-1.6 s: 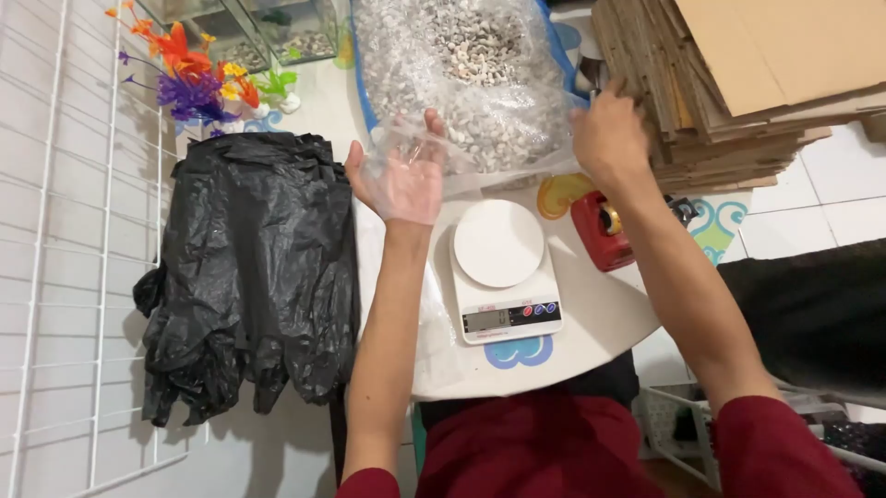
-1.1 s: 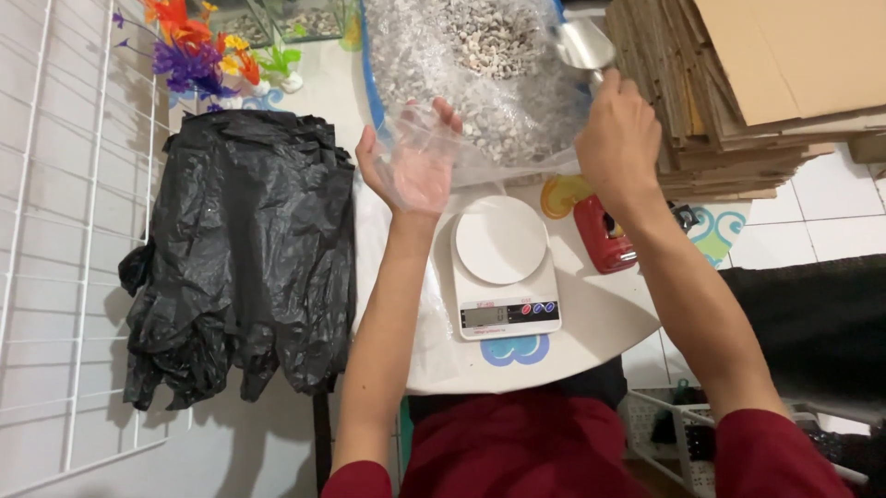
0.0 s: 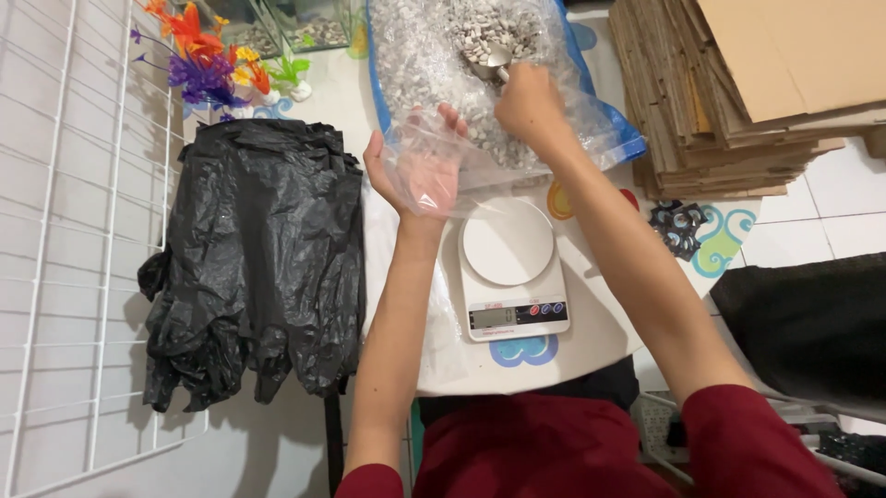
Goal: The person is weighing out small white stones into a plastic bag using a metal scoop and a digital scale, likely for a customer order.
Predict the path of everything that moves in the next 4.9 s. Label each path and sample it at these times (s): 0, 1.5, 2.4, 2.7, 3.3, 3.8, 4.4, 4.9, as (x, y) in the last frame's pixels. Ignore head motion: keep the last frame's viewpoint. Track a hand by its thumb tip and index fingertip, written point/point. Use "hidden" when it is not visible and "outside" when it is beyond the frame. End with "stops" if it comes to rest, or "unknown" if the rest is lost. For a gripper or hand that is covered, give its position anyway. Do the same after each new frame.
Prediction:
metal scoop: (490, 58) (535, 43) (545, 170) (505, 179) (478, 175) (486, 157) (469, 166) (624, 101)
small clear plastic bag: (426, 163) (412, 157) (403, 157) (426, 158) (439, 161) (431, 158) (428, 157) (396, 148)
left hand: (376, 131)/(416, 113) (363, 134)/(402, 117) (349, 144)/(380, 129) (365, 135)/(403, 109) (389, 134)/(430, 114) (382, 136)/(423, 117) (382, 137)/(417, 107) (346, 144)/(378, 113)
right hand: (518, 101)/(512, 100) (559, 68)/(553, 78) (604, 200)/(591, 188) (554, 195)/(549, 184) (513, 192)/(511, 182) (511, 186)/(514, 171) (506, 189)/(497, 171) (675, 123)/(676, 119)

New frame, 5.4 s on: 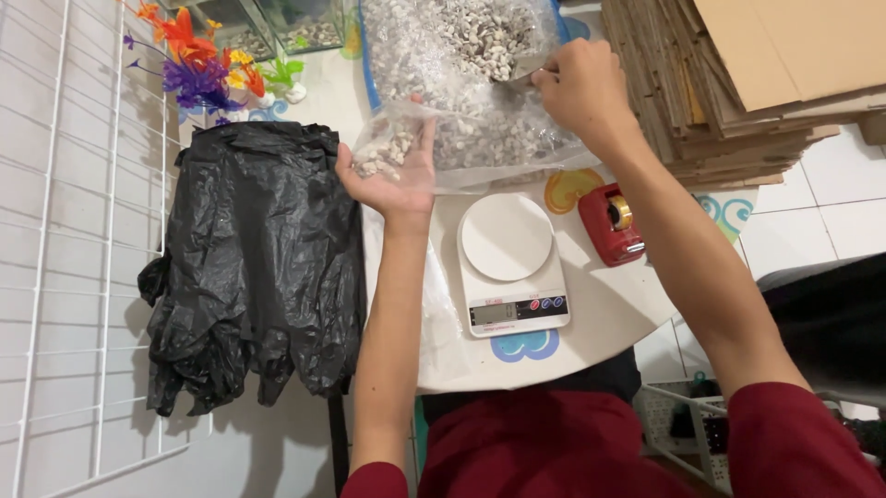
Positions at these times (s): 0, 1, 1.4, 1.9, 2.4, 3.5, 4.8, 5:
metal scoop: (516, 69) (500, 57) (506, 45) (509, 40) (529, 76) (484, 146) (466, 150) (473, 157)
small clear plastic bag: (392, 147) (391, 143) (391, 143) (393, 144) (395, 146) (416, 147) stops
left hand: (345, 144)/(380, 108) (346, 145)/(380, 113) (346, 144)/(382, 108) (350, 144)/(385, 108) (350, 142)/(388, 111) (368, 137)/(402, 118) (365, 133)/(411, 113) (362, 136)/(407, 113)
right hand: (542, 73)/(569, 100) (510, 71)/(518, 91) (527, 63)/(530, 85) (533, 64)/(537, 78) (563, 106)/(564, 112) (518, 168)/(536, 179) (499, 169)/(512, 167) (506, 181)/(516, 173)

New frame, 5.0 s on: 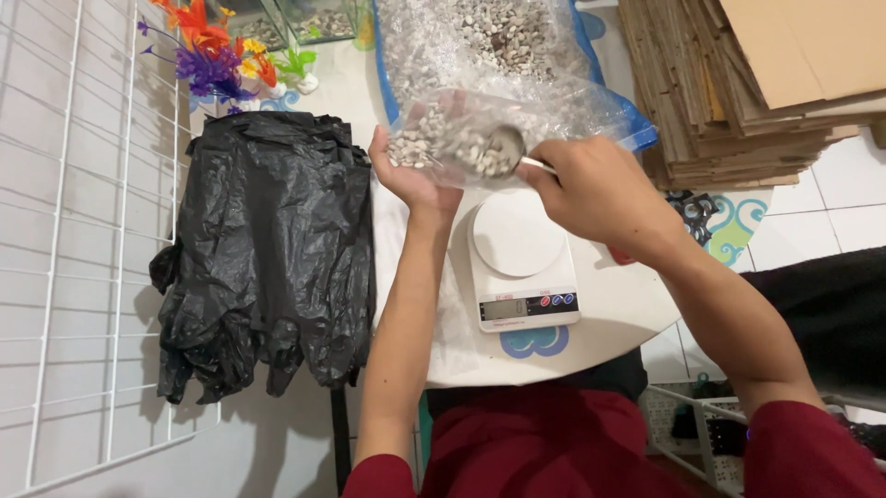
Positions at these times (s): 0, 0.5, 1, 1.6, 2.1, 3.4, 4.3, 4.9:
metal scoop: (491, 149) (471, 124) (492, 116) (602, 42) (512, 52) (547, 45) (533, 144) (501, 135)
small clear plastic bag: (431, 138) (425, 139) (427, 134) (404, 134) (408, 140) (414, 136) (422, 137) (429, 134)
left hand: (378, 127)/(423, 104) (378, 132)/(410, 107) (378, 131)/(410, 106) (356, 143)/(384, 117) (361, 142)/(393, 103) (361, 136)/(400, 121) (377, 133)/(434, 106) (380, 130)/(424, 99)
right hand: (526, 174)/(534, 166) (505, 152)/(517, 150) (523, 150)/(535, 129) (640, 64)/(640, 82) (533, 60)/(549, 93) (575, 82)/(576, 98) (586, 162)/(607, 188) (540, 161)/(556, 155)

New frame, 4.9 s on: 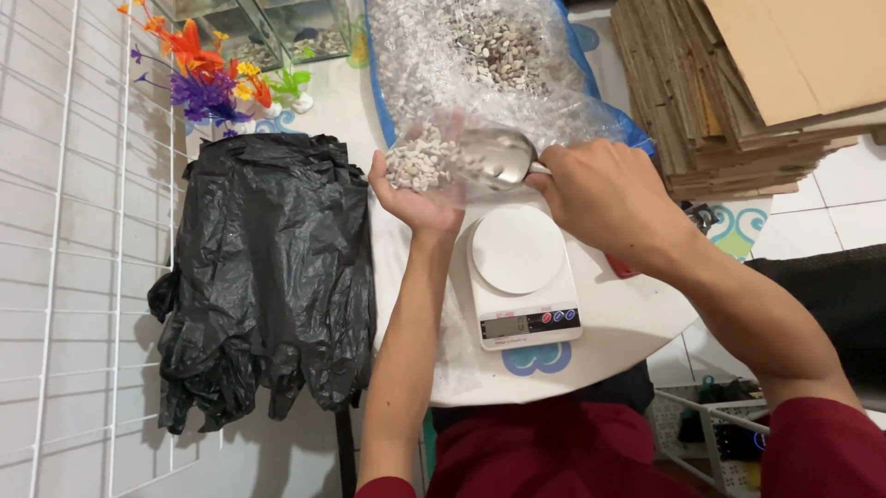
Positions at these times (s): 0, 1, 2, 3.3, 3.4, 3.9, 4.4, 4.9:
metal scoop: (498, 158) (488, 139) (534, 85) stops
small clear plastic bag: (426, 156) (425, 161) (431, 150) (525, 144) (530, 145) (533, 156) (527, 186) (523, 211)
left hand: (377, 154)/(420, 122) (372, 161)/(410, 129) (376, 151)/(423, 111) (485, 149)/(496, 154) (488, 148)/(501, 155) (514, 169)/(501, 154) (502, 187)/(495, 176) (494, 206)/(491, 210)
right hand: (538, 184)/(554, 177) (536, 162)/(524, 141) (512, 159)/(493, 81) (651, 143)/(553, 115) (566, 162)/(540, 132) (553, 153)/(548, 148) (544, 198)/(544, 184) (549, 213)/(546, 203)

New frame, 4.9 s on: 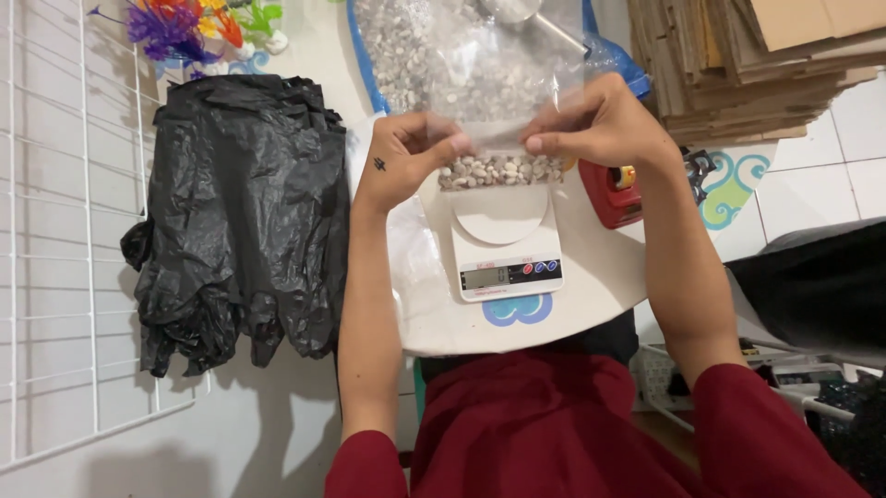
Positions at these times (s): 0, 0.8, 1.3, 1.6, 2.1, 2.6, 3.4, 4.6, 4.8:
small clear plastic bag: (498, 147) (506, 165) (507, 171) (504, 166) (501, 173) stops
left hand: (466, 142)/(465, 147) (475, 169)/(470, 163) (478, 177)/(471, 173) (478, 161)/(467, 116) (380, 86)/(403, 91) (382, 85)/(403, 94) (385, 82)/(407, 95) (369, 234)/(357, 211) (338, 245)/(299, 207)
right hand: (526, 149)/(524, 139) (533, 162)/(528, 156) (530, 166)/(526, 162) (530, 157)/(520, 119) (582, 44)/(569, 40) (614, 18)/(589, 39) (609, 17)/(584, 40) (407, 329)/(384, 286) (401, 311)/(372, 255)

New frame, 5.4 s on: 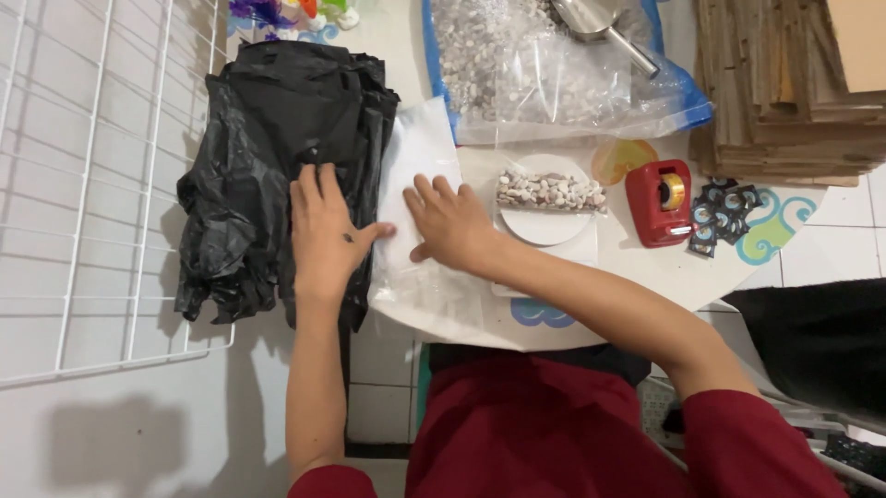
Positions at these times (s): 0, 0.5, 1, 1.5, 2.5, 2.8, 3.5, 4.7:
small clear plastic bag: (551, 177) (551, 177) (551, 177) (551, 177) (560, 73) (579, 80) (517, 97) (477, 94)
stack of black plastic bags: (284, 177) (287, 178) (287, 176) (305, 178) stops
left hand: (391, 226)/(329, 167) (303, 210)/(314, 166) (349, 223)/(332, 169) (461, 185)/(440, 134) (495, 52)/(487, 42) (530, 67)/(619, 84) (485, 63)/(499, 68) (462, 91)/(436, 62)
right hand: (415, 256)/(409, 195) (411, 306)/(392, 246) (437, 276)/(424, 230) (624, 101)/(636, 80) (606, 40)/outside (599, 34)/outside (566, 112)/(590, 85) (622, 52)/(621, 50)

